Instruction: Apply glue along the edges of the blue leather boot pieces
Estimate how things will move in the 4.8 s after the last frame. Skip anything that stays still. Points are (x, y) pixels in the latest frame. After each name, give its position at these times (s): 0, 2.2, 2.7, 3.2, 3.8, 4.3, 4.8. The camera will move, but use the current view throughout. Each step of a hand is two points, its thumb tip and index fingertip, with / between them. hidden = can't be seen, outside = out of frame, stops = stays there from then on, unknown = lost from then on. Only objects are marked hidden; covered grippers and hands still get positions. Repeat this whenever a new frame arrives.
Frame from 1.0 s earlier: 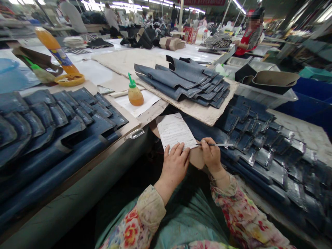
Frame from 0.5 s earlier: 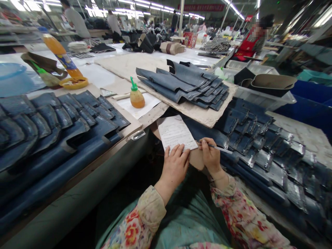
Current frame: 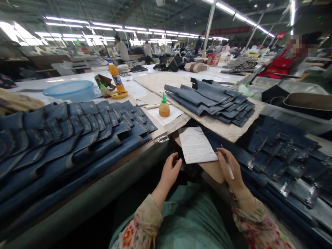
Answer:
pen: (228, 165) hidden hidden outside hidden hidden hidden

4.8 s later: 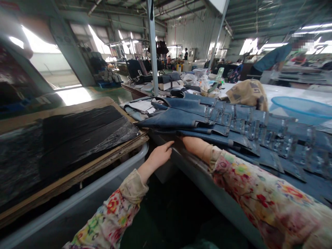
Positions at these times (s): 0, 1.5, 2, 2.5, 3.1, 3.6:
left hand: (171, 148)/(174, 142) (199, 151)/(200, 150) (193, 177)/(198, 171) outside unknown
right hand: (184, 140)/(177, 137) (194, 138)/(192, 136) (208, 199)/(202, 190) unknown

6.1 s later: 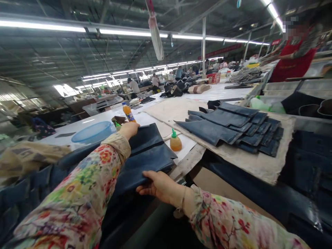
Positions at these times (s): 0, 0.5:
right hand: (145, 174)/(139, 177) (149, 184)/(144, 195)

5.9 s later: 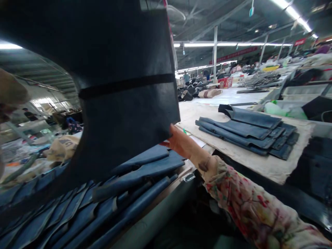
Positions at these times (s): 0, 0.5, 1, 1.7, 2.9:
blue leather boot piece: (124, 86) (143, 151) (151, 154) (145, 152) (142, 153)
right hand: (168, 127)/(160, 125) (157, 163)/(154, 162) (162, 167)/(156, 171) (242, 133)/(240, 132) unknown

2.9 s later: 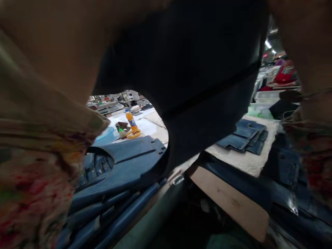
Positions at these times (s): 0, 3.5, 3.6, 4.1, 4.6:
blue leather boot piece: hidden hidden hidden (98, 135) (123, 159)

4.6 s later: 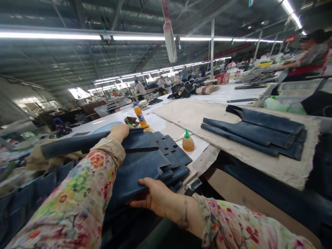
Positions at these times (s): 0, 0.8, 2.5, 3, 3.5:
blue leather boot piece: (134, 158) (133, 158) (125, 178) stops
blue leather boot piece: (254, 127) (255, 124) hidden (113, 101) (105, 112)
left hand: (131, 131)/(130, 131) (127, 146)/(129, 146) unknown
right hand: (141, 182)/(132, 185) (248, 142)/(248, 138) unknown

